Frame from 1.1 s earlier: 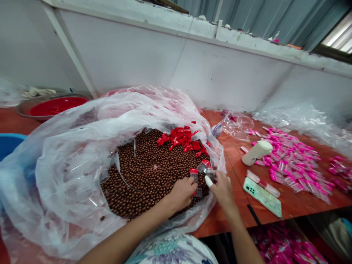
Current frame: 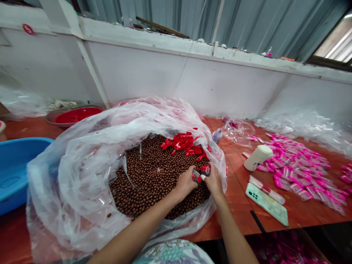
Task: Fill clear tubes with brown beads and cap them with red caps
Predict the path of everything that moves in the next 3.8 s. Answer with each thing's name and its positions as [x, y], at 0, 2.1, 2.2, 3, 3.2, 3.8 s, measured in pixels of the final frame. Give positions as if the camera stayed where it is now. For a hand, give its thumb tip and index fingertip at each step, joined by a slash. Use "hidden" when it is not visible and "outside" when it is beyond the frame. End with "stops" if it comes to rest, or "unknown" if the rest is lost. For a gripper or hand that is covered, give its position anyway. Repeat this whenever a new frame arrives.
handful of empty clear tubes: hidden hidden hidden hidden [117, 165] [140, 165]
left hand: [195, 184]/[195, 167] outside outside [107, 159]/[103, 152] [114, 162]/[108, 155] [141, 158]/[139, 157]
right hand: [205, 175]/[208, 162] outside [112, 248]/[110, 236] unknown

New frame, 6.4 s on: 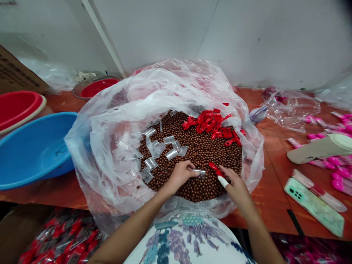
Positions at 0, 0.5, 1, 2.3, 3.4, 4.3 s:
clear tube: [199, 173] [203, 171] [200, 173] [200, 175] [196, 183] [233, 160]
red cap: [216, 169] [217, 165] [205, 164] [200, 164] [196, 174] [227, 154]
clear tube: [183, 150] [183, 150] [183, 150] [183, 150] [183, 150] [188, 161]
left hand: [198, 174]/[196, 170] [201, 173]/[200, 169] [202, 180]/[204, 171] [191, 164]/[201, 167] [195, 165]/[201, 164] [189, 167]/[194, 162]
right hand: [222, 176]/[218, 165] [217, 175]/[217, 163] [210, 174]/[207, 164] [201, 181]/[203, 163] [198, 186]/[198, 169] [232, 145]/[224, 140]

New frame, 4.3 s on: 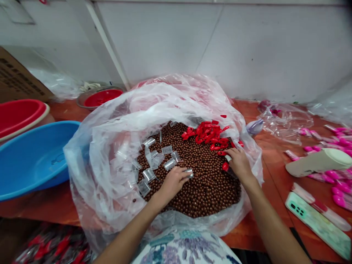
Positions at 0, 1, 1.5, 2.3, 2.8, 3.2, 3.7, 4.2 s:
clear tube: [188, 173] [200, 173] [200, 176] [198, 187] [196, 194] [194, 191] [198, 194] [200, 193]
red cap: [224, 153] [220, 176] [209, 175] [202, 177] [198, 185] [197, 180] [199, 183] [202, 183]
left hand: [188, 179]/[194, 175] [201, 180]/[201, 164] [205, 185]/[204, 170] [195, 173]/[204, 176] [195, 176]/[202, 194] [192, 173]/[202, 174] [195, 175]/[205, 190] [196, 176]/[204, 181]
right hand: [231, 157]/[223, 151] [222, 179]/[222, 169] [214, 184]/[211, 171] [199, 193]/[201, 175] [202, 199]/[196, 181] [211, 183]/[210, 177] [197, 199]/[200, 177] [200, 198]/[203, 177]

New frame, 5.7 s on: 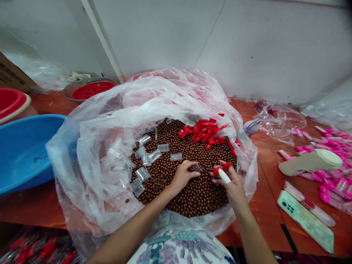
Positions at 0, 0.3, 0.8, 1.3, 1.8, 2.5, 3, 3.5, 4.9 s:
clear tube: [194, 169] [195, 171] [193, 181] [195, 185] [195, 189] [195, 194] [195, 219] [189, 235] [177, 204]
red cap: [218, 170] [218, 172] [208, 173] [199, 172] [194, 177] [195, 182] [196, 203] [190, 213] [180, 189]
left hand: [200, 175]/[199, 164] [200, 177]/[198, 165] [195, 186]/[196, 175] [193, 184]/[197, 177] [196, 189]/[200, 181] [194, 193]/[196, 184] [185, 196]/[196, 198] [191, 200]/[205, 210] [176, 177]/[190, 175]
right hand: [220, 172]/[221, 161] [219, 174]/[219, 164] [211, 178]/[208, 170] [205, 180]/[202, 172] [205, 187]/[200, 177] [194, 202]/[198, 178] [194, 217]/[198, 197] [193, 228]/[202, 205] [188, 196]/[181, 192]

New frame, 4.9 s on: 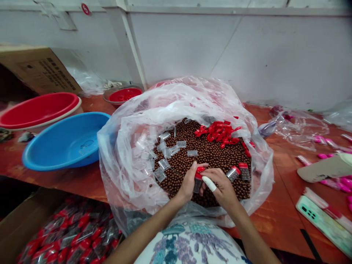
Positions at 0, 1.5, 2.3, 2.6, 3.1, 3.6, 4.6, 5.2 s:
clear tube: [197, 184] [215, 187] [236, 165] [242, 158] stops
red cap: [200, 173] [215, 178] hidden hidden [249, 157] stops
clear tube: [192, 153] [192, 153] [195, 154] [195, 161] [208, 166] [213, 169] [214, 172] [215, 175]
red cap: hidden hidden [232, 139] [233, 140] [236, 176] [232, 174] [224, 164] [220, 166]
left hand: [196, 164]/[207, 165] [205, 175]/[210, 184] [196, 156]/[199, 146] [196, 160]/[197, 156] [209, 165]/[208, 163] [214, 170]/[214, 165] [214, 176]/[215, 169] [216, 181]/[216, 173]
right hand: [206, 180]/[200, 176] [206, 195]/[207, 176] [238, 151]/[230, 141] [233, 146]/[231, 141] [233, 181]/[234, 174] [230, 180]/[230, 173] [226, 170]/[225, 163] [225, 172]/[223, 162]

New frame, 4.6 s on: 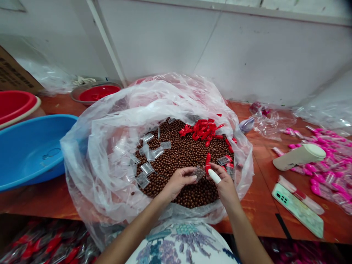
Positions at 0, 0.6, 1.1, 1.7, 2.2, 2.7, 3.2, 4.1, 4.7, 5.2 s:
clear tube: [199, 173] [199, 176] [199, 178] [198, 180] [192, 185] [191, 189] [190, 190] [214, 170] [227, 159] [227, 159]
red cap: [208, 164] [204, 167] [198, 169] [197, 170] [192, 176] [192, 179] [192, 181] [217, 166] [231, 158] [231, 158]
clear tube: [166, 145] [166, 145] [166, 145] [166, 145] [166, 145] [166, 145] [166, 145] [180, 159] [187, 167] [195, 163]
red cap: hidden hidden hidden hidden hidden hidden hidden [209, 134] [219, 165] [214, 176]
left hand: [198, 178]/[200, 170] [200, 183]/[201, 174] [197, 183]/[199, 175] [199, 184]/[198, 177] [185, 168]/[197, 177] [190, 172]/[199, 182] [194, 174]/[201, 177] [182, 157]/[183, 150] [189, 167]/[191, 165] [198, 165]/[198, 160]
right hand: [210, 171]/[209, 163] [209, 173]/[207, 163] [197, 187]/[200, 166] [198, 185]/[199, 169] [195, 191]/[195, 172] [195, 193]/[195, 175] [192, 197]/[192, 177] [214, 140]/[207, 135] [218, 169]/[217, 162] [213, 181]/[212, 174]

